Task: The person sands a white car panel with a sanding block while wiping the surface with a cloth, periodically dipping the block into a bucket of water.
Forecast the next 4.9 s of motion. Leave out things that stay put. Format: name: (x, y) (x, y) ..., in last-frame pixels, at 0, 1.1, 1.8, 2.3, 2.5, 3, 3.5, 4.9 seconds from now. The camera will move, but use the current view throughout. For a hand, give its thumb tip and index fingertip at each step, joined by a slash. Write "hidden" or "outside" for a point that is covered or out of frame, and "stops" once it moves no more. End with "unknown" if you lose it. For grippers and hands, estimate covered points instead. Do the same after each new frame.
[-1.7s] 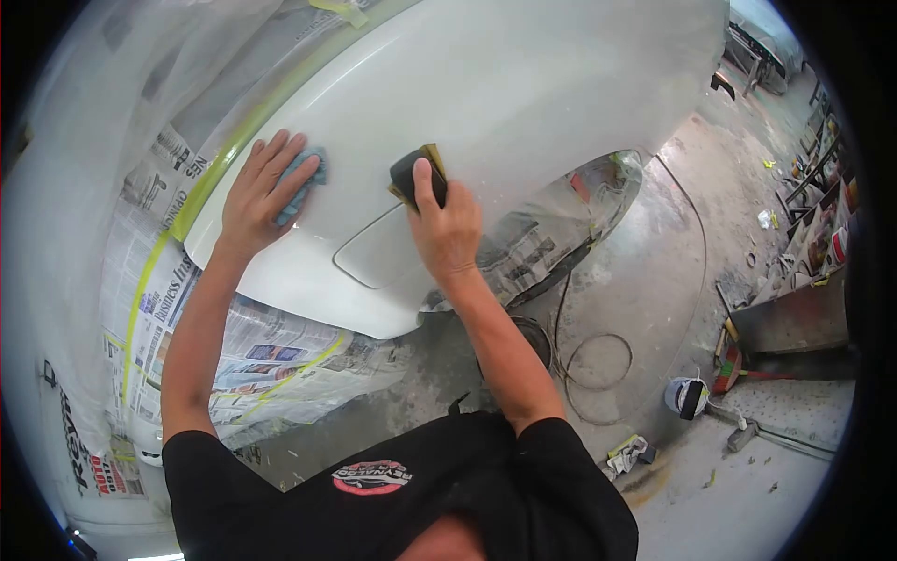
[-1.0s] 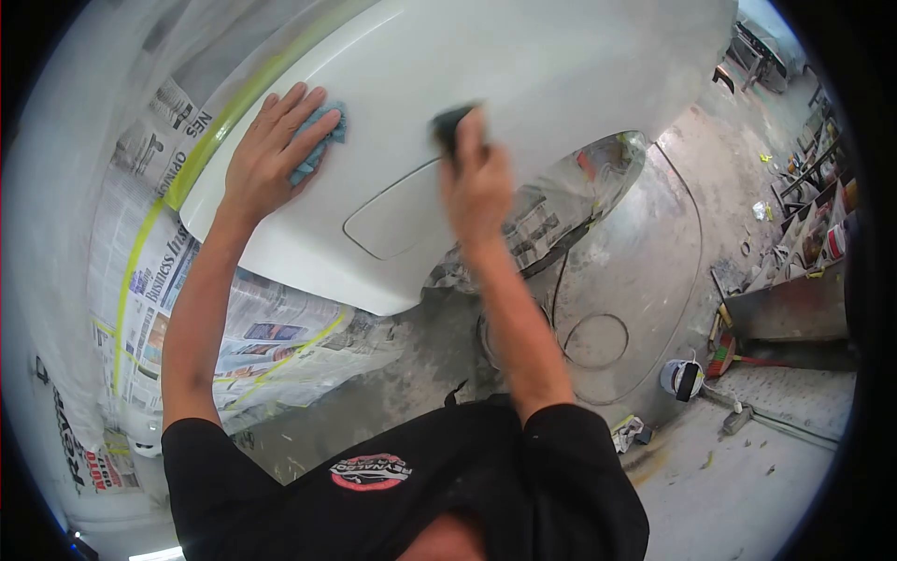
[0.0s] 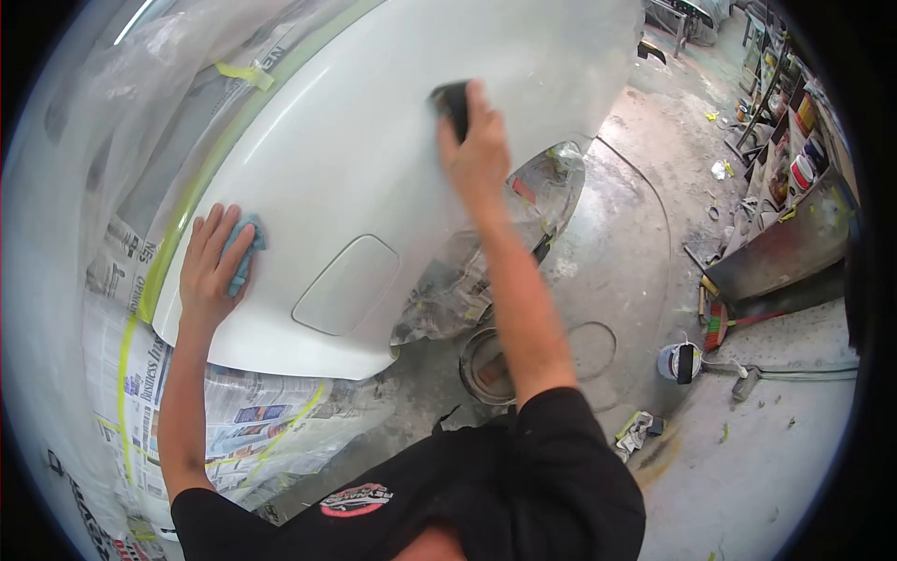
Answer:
black sanding block: (454, 111) (497, 66) (485, 97) (525, 75) (531, 69) (380, 159) (340, 212) (353, 114)
blue cloth: (242, 252) (244, 253) (244, 252) (243, 251) (243, 252) (244, 250) (241, 252) (210, 303)
left hand: (241, 254)/(250, 225) (239, 258)/(248, 227) (241, 254)/(251, 223) (239, 257)/(249, 227) (241, 257)/(249, 227) (242, 254)/(248, 225) (243, 257)/(246, 228) (212, 312)/(201, 289)
right hand: (442, 123)/(476, 82) (479, 66)/(523, 46) (474, 105)/(509, 75) (510, 71)/(545, 55) (518, 56)/(554, 53) (375, 172)/(391, 131) (335, 226)/(343, 185) (340, 122)/(371, 86)

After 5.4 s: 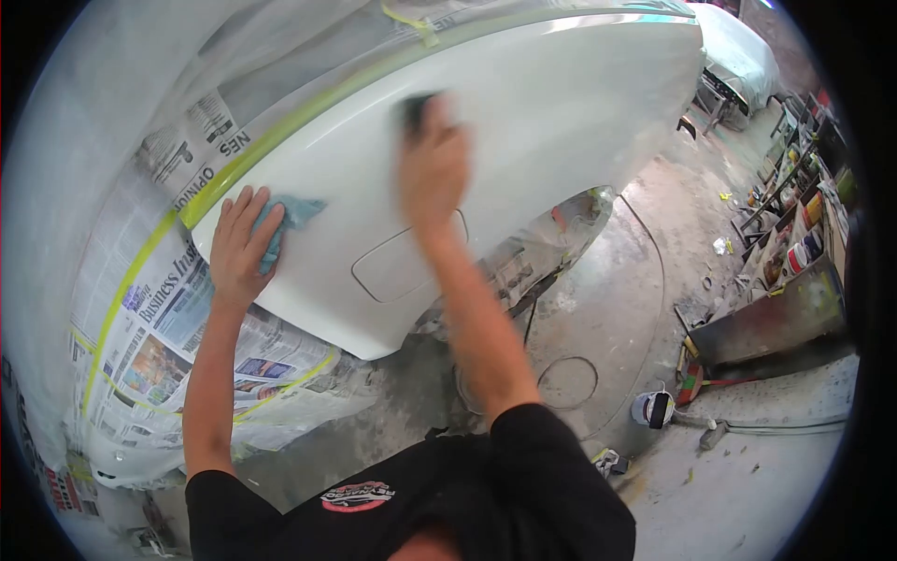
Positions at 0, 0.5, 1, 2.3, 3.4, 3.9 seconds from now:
black sanding block: (419, 119) (423, 120) (375, 138) (542, 107) (486, 231) (563, 339)
blue cloth: (283, 224) (286, 225) (283, 226) (283, 223) (288, 218) (552, 121)
left hand: (272, 233)/(280, 204) (271, 234)/(279, 206) (271, 238)/(279, 207) (271, 233)/(278, 204) (287, 231)/(284, 192) (546, 110)/(559, 107)
right hand: (411, 126)/(445, 99) (422, 126)/(442, 98) (374, 150)/(371, 112) (528, 109)/(566, 93) (475, 244)/(500, 204) (553, 342)/(575, 325)

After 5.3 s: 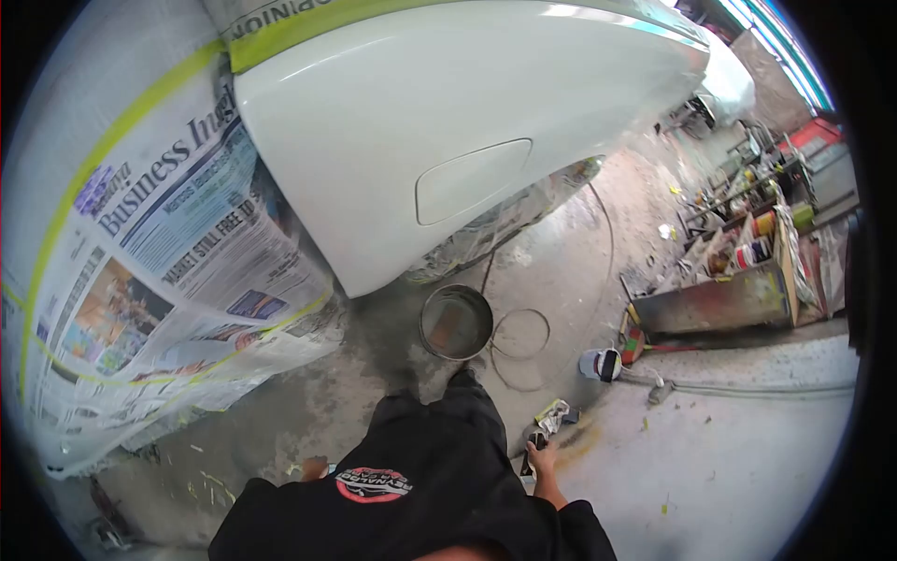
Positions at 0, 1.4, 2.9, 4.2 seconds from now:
black sanding block: (534, 447) (434, 412) (484, 356) (542, 176)
blue cloth: (331, 470) (460, 339) (584, 90) (539, 60)
left hand: (327, 459)/(326, 459) (466, 341)/(461, 335) (558, 98)/(600, 81) (531, 58)/(565, 58)
right hand: (525, 442)/(544, 440) (434, 398)/(434, 401) (489, 342)/(488, 342) (526, 173)/(563, 176)

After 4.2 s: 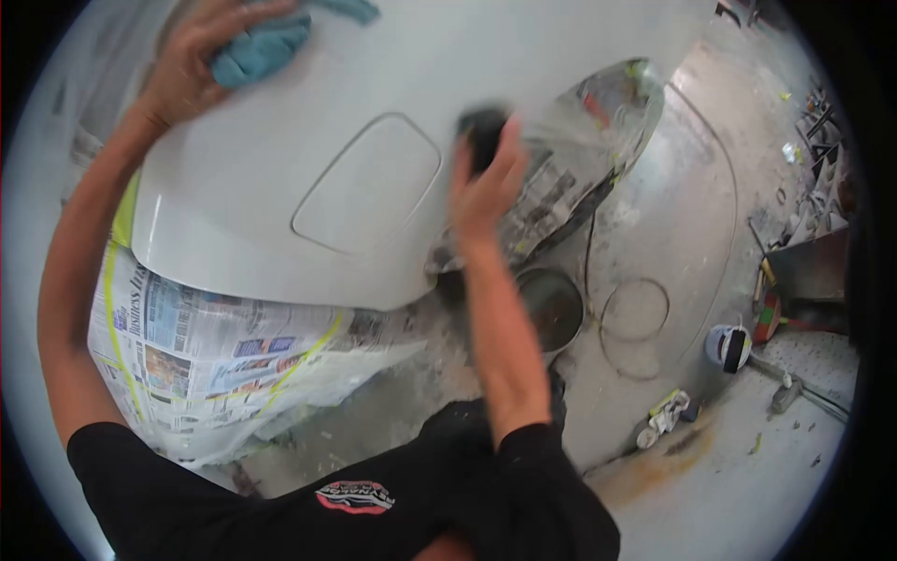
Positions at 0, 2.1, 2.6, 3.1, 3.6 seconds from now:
black sanding block: (484, 139) (407, 255) (393, 275) (408, 257) (414, 251)
blue cloth: (266, 46) hidden hidden (243, 53) (253, 32)
left hand: (266, 49)/(296, 3) (284, 50)/(300, 14) (280, 47)/(298, 13) (278, 53)/(298, 12) (258, 28)/outside
right hand: (461, 143)/(518, 123) (389, 251)/(427, 247) (390, 258)/(421, 253) (404, 241)/(437, 232) (407, 239)/(439, 233)

